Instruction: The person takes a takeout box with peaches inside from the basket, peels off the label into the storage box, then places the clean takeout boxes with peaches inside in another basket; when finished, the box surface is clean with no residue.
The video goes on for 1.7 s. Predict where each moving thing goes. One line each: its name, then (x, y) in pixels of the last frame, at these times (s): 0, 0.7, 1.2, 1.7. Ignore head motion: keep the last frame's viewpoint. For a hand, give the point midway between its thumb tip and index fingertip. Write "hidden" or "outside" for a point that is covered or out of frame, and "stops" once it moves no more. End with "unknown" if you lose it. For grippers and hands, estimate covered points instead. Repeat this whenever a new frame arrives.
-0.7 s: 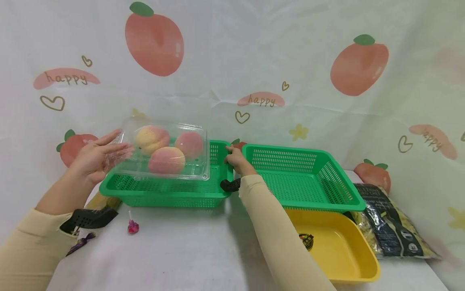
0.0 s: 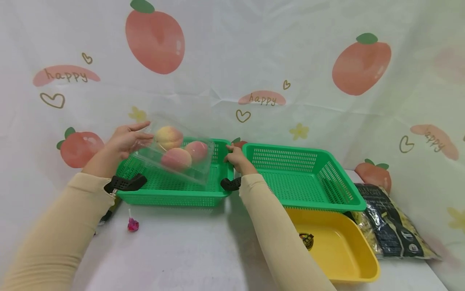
clear plastic takeout box with three peaches: (177, 150) (188, 159) (190, 162) hidden
left hand: (148, 128) (162, 140) (161, 148) unknown

